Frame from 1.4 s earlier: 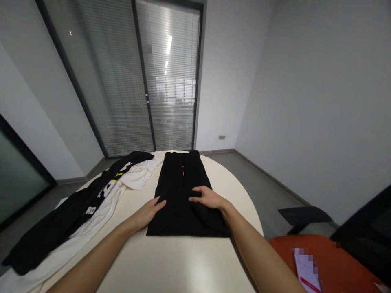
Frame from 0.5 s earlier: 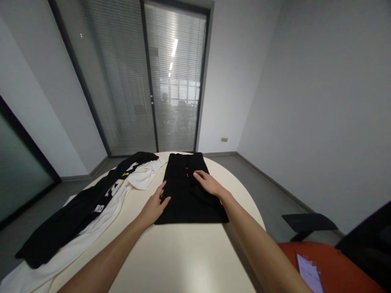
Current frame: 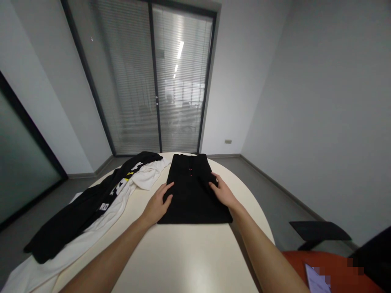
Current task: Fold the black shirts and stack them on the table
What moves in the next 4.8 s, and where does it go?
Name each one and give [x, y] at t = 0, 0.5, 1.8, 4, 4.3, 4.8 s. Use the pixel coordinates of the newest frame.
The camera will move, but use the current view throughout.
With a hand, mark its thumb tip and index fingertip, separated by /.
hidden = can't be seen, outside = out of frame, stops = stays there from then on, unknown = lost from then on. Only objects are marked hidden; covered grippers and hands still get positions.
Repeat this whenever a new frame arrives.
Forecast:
black shirt with pink mark: [192, 189] [191, 188] [184, 221] [186, 211] [184, 221] [183, 223]
left hand: [171, 195]/[174, 184] [171, 204]/[171, 191] [157, 219]/[159, 213] [154, 223]/[154, 196] [142, 244]/[152, 207] [165, 203]/[166, 195]
right hand: [210, 183]/[211, 173] [193, 220]/[191, 209] [195, 212]/[198, 206] [215, 210]/[213, 186] [215, 226]/[212, 197] [206, 203]/[209, 198]

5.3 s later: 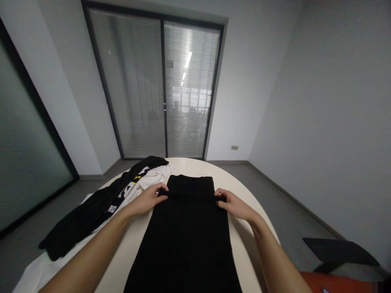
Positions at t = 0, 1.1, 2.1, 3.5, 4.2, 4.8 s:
black shirt with pink mark: [188, 229] [189, 214] [189, 210] [190, 198] [192, 203] [190, 199]
left hand: [166, 197]/[167, 193] [173, 179]/[172, 169] [161, 209]/[159, 200] [157, 212]/[164, 200] [171, 212]/[174, 199] [166, 230]/[177, 222]
right hand: [219, 204]/[216, 201] [208, 185]/[208, 178] [211, 197]/[220, 198] [221, 231]/[217, 219] [204, 218]/[204, 215] [196, 233]/[189, 230]

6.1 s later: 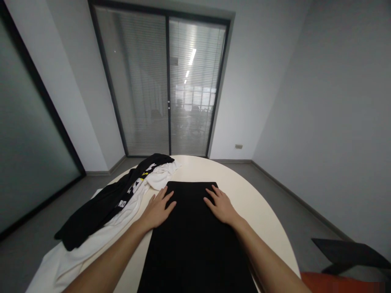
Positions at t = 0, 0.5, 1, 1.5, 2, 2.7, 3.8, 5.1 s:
black shirt with pink mark: [192, 234] [193, 232] [194, 232] [194, 230] [195, 229] [194, 229] [194, 224] [193, 226]
left hand: [175, 203]/[173, 193] [165, 195]/[164, 186] [170, 194]/[168, 190] [167, 193]/[164, 189] [165, 191]/[164, 187] [159, 197]/[162, 195] [157, 212]/[157, 212] [182, 240]/[189, 208]
right hand: [204, 199]/[206, 191] [214, 192]/[215, 184] [214, 191]/[215, 192] [214, 192]/[216, 190] [219, 190]/[221, 189] [228, 211]/[225, 203] [235, 241]/[230, 225] [202, 255]/[191, 210]

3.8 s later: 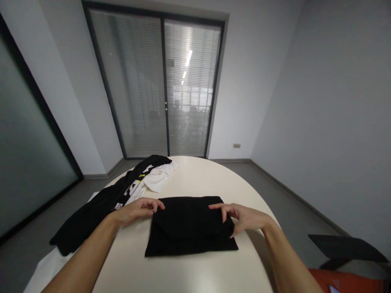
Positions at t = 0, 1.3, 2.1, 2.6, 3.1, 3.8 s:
black shirt with pink mark: [191, 225] [191, 226] [186, 226] [196, 226] [204, 231] [205, 232]
left hand: [155, 214]/[155, 213] [180, 241]/[187, 209] [175, 203]/[177, 203] [177, 209]/[175, 207] [186, 221]/[184, 212] [191, 258]/[203, 223]
right hand: [233, 240]/[227, 225] [200, 256]/[189, 210] [211, 241]/[192, 214] [225, 197]/[228, 198] [212, 194]/[217, 185] [210, 202]/[213, 189]

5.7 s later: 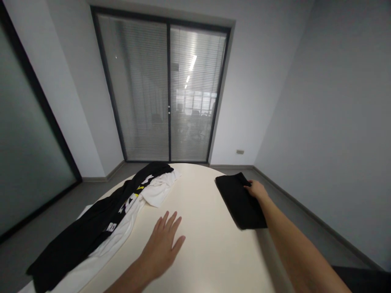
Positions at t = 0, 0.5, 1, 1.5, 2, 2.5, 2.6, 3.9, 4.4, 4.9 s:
black shirt with pink mark: [241, 200] [243, 196] [250, 199] [258, 209] stops
black collared shirt: [97, 220] [97, 220] [97, 220] [97, 220] [97, 220] [94, 223] [94, 222] [96, 220] [147, 225] [155, 243]
right hand: [246, 187]/[247, 184] [248, 186]/[250, 183] [225, 192]/[233, 183] [235, 208]/[234, 192] [227, 210]/[223, 198] [215, 217]/[211, 208] [215, 218]/[210, 209] [214, 218]/[210, 212] [212, 215]/[208, 213] [199, 230]/[201, 228]

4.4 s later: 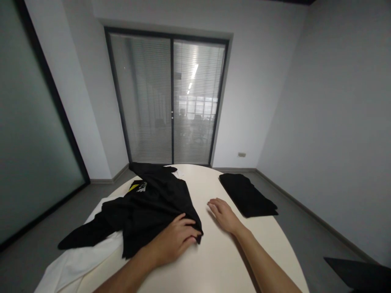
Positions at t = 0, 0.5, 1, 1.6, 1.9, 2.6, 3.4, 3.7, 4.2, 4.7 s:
black collared shirt: [155, 211] [162, 228] [174, 237] [181, 240] [186, 239] [184, 248] [165, 234] [169, 232] [172, 238] [176, 247]
left hand: [193, 238]/[201, 236] [192, 233]/[194, 211] [193, 243]/[199, 223] [186, 222]/[187, 201] [193, 237]/[199, 226] [189, 217]/[191, 211] [162, 193]/[160, 190] [153, 190]/[153, 187] [167, 199]/[157, 182] [167, 210]/[171, 209]
right hand: [210, 206]/[207, 205] [199, 218]/[201, 217] [201, 208]/[202, 203] [216, 198]/[216, 201] [217, 196]/[220, 197] [213, 220]/[209, 204] [198, 215]/[197, 213] [224, 190]/[226, 191] [204, 220]/[212, 192] [221, 218]/[214, 207]

